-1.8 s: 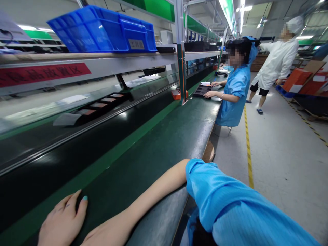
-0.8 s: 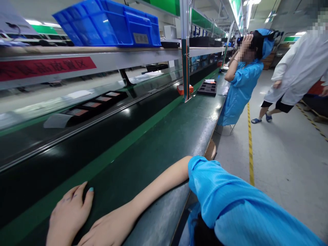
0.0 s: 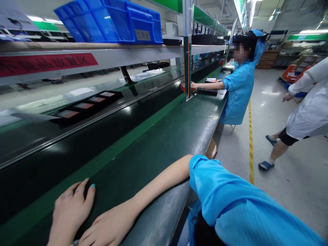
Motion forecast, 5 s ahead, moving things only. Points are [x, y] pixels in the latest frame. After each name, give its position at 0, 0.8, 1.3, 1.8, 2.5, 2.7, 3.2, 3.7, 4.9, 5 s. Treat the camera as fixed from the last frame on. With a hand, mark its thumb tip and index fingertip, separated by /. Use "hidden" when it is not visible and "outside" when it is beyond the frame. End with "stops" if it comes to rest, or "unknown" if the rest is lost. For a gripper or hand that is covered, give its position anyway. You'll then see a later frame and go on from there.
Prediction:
left hand: [89, 183]/[86, 181] [90, 183]/[86, 180] [93, 183]/[90, 178] [93, 190]/[87, 181] [95, 214]/[95, 212] [98, 214]/[98, 211] [97, 215]/[101, 208] [100, 214]/[101, 209] [108, 218]/[107, 215] [109, 218]/[107, 216]
right hand: outside outside outside [99, 242]/outside [102, 217]/[94, 215] [105, 217]/[98, 214] [111, 212]/[104, 209] unknown

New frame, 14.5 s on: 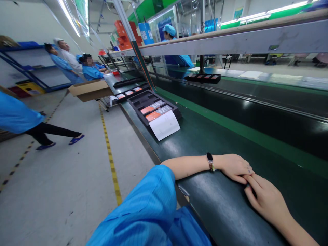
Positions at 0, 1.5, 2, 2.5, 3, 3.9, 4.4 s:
left hand: [249, 185]/[249, 177] [249, 185]/[251, 177] [249, 186]/[251, 178] [249, 185]/[251, 177] [245, 182]/[246, 176] [246, 180]/[241, 177] [245, 181]/[247, 179]

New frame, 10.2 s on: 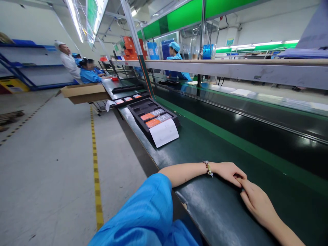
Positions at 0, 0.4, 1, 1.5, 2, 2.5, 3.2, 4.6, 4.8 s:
right hand: [243, 190]/[237, 181] [244, 190]/[237, 183] [244, 190]/[237, 183] [243, 190]/[236, 184] [244, 190]/[237, 182] [244, 190]/[237, 185] [243, 191]/[237, 185] [243, 191]/[238, 187] [243, 190]/[238, 188]

